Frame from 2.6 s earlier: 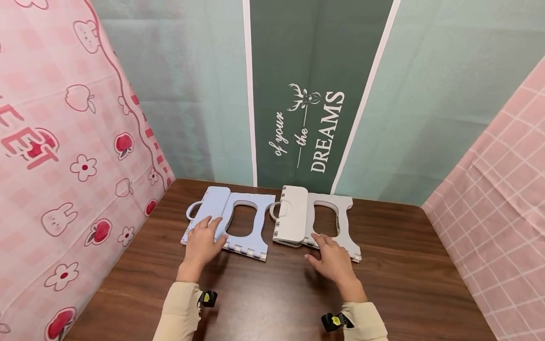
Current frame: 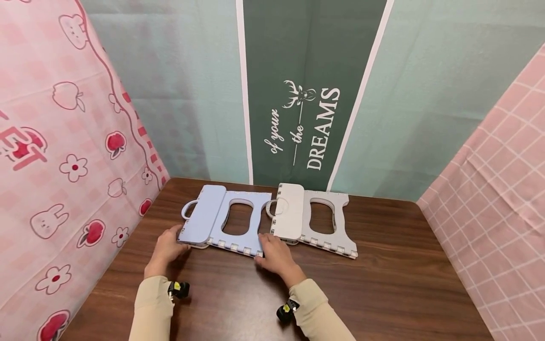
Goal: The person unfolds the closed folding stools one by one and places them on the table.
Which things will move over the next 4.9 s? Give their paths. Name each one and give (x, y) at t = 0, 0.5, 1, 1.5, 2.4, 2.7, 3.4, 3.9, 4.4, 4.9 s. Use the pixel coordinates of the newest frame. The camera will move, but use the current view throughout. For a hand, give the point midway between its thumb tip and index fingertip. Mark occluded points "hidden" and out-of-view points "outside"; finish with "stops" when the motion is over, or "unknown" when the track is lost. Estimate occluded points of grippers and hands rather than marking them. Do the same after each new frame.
blue and white folding stool: (225, 219) (225, 219) (225, 218) (225, 217) (221, 215) (218, 213) (217, 209) (216, 207) (219, 206) (220, 204)
left hand: (186, 239) (188, 239) (188, 239) (189, 240) (183, 236) (180, 231) (181, 221) (184, 218) (191, 214) (197, 210)
right hand: (262, 248) (263, 254) (263, 253) (265, 253) (259, 256) (256, 257) (255, 256) (253, 256) stops

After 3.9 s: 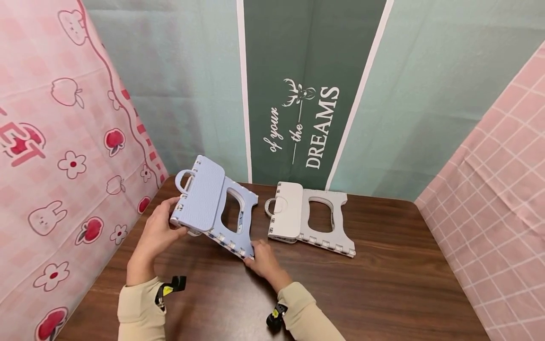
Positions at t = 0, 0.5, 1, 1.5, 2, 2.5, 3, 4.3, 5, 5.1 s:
blue and white folding stool: (215, 206) (218, 204) (219, 202) (222, 200) (224, 198) (228, 197) (231, 195) stops
left hand: (183, 215) (190, 211) (195, 208) (201, 204) (206, 202) (213, 202) (219, 198) (226, 198) stops
right hand: (252, 255) (249, 255) (248, 257) (246, 255) (245, 256) (243, 256) (238, 254) (241, 245) (241, 234) (239, 234)

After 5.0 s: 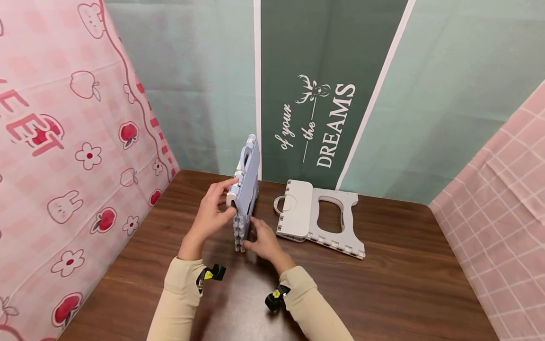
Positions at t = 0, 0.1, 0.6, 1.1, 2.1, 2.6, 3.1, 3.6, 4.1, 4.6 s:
left hand: (238, 195) (238, 195) (239, 196) (237, 196) (233, 214) (234, 220) (241, 228) stops

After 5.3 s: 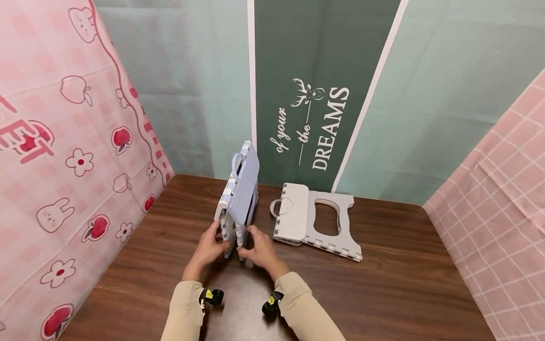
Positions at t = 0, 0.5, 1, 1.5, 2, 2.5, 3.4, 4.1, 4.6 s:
blue and white folding stool: (239, 199) (239, 199) (236, 199) (235, 198) (234, 198) (232, 198) (230, 197) stops
left hand: (231, 236) (230, 234) (226, 234) (222, 233) (220, 230) (218, 228) (213, 227) (209, 225) (208, 226)

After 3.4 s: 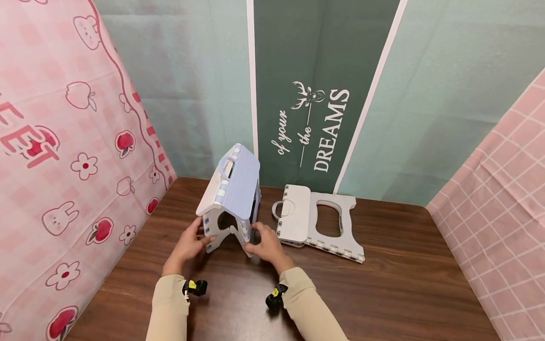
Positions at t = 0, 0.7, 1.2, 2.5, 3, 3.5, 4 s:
left hand: (215, 229) (211, 227) (210, 228) (208, 223) (208, 223) (204, 221) (195, 217)
right hand: (253, 238) (253, 237) (254, 236) (254, 235) (254, 234) (257, 229) (265, 222)

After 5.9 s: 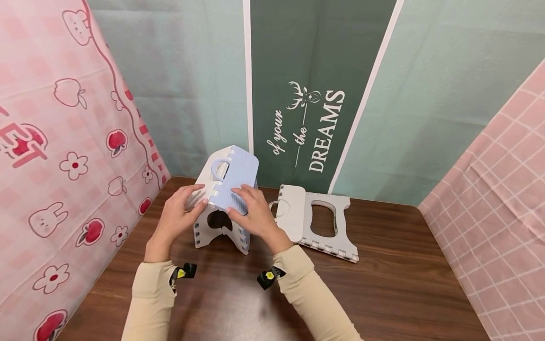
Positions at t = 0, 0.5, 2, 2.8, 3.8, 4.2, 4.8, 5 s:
left hand: (207, 196) (210, 198) (212, 201) (212, 203) (224, 209) (237, 211) (254, 212) (259, 214)
right hand: (234, 202) (228, 203) (228, 203) (229, 206) (250, 210) (262, 213) (278, 218) (283, 219)

